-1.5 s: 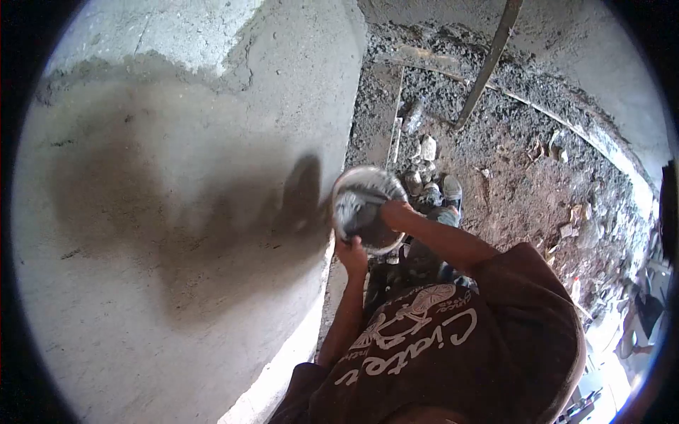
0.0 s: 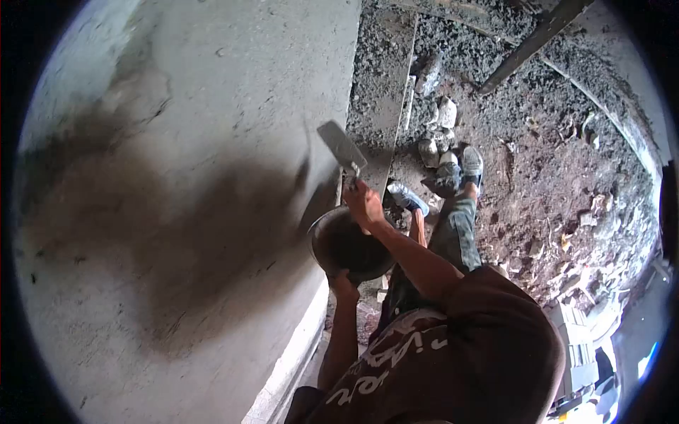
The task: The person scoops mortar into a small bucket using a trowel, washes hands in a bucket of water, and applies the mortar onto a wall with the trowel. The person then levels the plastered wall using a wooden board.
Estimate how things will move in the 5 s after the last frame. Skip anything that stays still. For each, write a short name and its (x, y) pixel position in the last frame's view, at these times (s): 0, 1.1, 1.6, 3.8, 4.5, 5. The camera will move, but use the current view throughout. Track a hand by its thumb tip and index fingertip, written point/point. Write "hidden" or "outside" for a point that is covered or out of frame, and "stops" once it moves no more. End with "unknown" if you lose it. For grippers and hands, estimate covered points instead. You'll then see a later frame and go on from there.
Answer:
small orange mortar bucket: (351, 245) (506, 180) (537, 169) (367, 234) (514, 161) (384, 211)
wooden-handled metal trowel: (345, 151) (495, 213) (523, 184) (386, 199) (520, 187) (628, 157)
left hand: (346, 266)/(337, 257) (477, 227)/(457, 195) (500, 232)/(482, 202) (353, 259)/(335, 243) (475, 221)/(458, 192) (369, 237)/(361, 226)
right hand: (349, 187)/(357, 181) (514, 232)/(520, 226) (550, 218)/(548, 216) (421, 217)/(417, 206) (546, 222)/(538, 217) (609, 192)/(603, 185)

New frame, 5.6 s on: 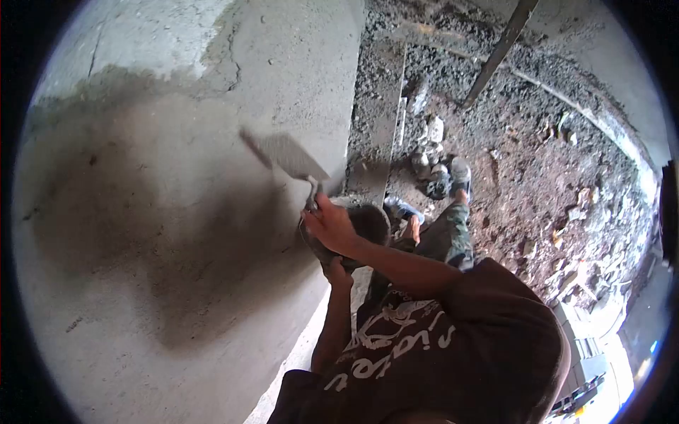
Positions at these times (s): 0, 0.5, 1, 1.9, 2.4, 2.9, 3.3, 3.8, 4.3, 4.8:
small orange mortar bucket: (355, 229) (401, 166) (448, 128) (390, 143) (375, 157) (355, 161) (402, 136) (419, 105) (372, 178) (371, 201)
wooden-handled metal trowel: (298, 163) (399, 182) (435, 97) (378, 151) (354, 170) (354, 167) (397, 160) (437, 119) (563, 121) (380, 185)
left hand: (339, 255)/(328, 245) (386, 202)/(372, 190) (429, 169)/(411, 149) (363, 181)/(348, 154) (340, 202)/(325, 174) (330, 207)/(310, 177) (370, 180)/(353, 149) (397, 132)/(384, 115) (358, 203)/(354, 196) (365, 217)/(353, 213)
right hand: (313, 211)/(316, 200) (424, 191)/(426, 182) (471, 163)/(472, 136) (405, 165)/(407, 151) (380, 198)/(392, 191) (381, 198)/(383, 186) (410, 187)/(411, 188) (455, 147)/(442, 147) (531, 113)/(533, 117) (390, 177)/(393, 169)

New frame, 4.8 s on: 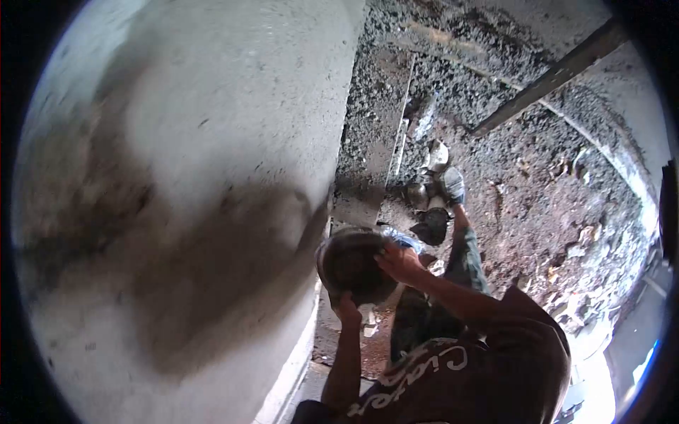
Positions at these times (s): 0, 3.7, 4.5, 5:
small orange mortar bucket: (358, 266) (531, 205) (540, 213) (540, 213)
wooden-handled metal trowel: (368, 260) (531, 219) (544, 236) (544, 236)
left hand: (350, 287)/(336, 278) (525, 199)/(514, 185) (371, 255)/(370, 246) (367, 271)/(364, 263)
right hand: (381, 252)/(386, 239) (511, 297)/(509, 296) (533, 241)/(529, 242) unknown

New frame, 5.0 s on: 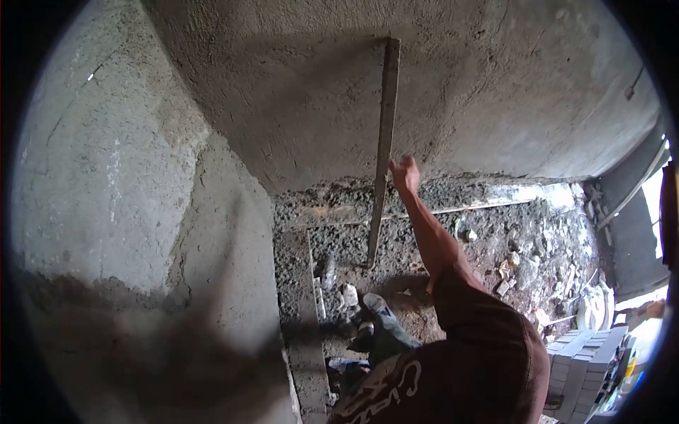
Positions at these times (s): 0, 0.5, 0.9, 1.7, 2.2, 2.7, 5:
long wooden leveling board: (385, 143) (383, 152) (344, 181) (305, 371) (316, 352) (307, 366) (263, 320)
left hand: (314, 368)/(313, 367) (334, 374)/(326, 371) (303, 344)/(288, 341) (269, 414)/(268, 411) (253, 409)/(253, 407) outside (273, 420)/(270, 418)
right hand: (390, 161)/(403, 158) (381, 131)/(385, 129) (345, 198)/(351, 195) (352, 315)/(354, 308) (351, 289)/(349, 298) (309, 322)/(310, 323) (256, 277)/(258, 278)

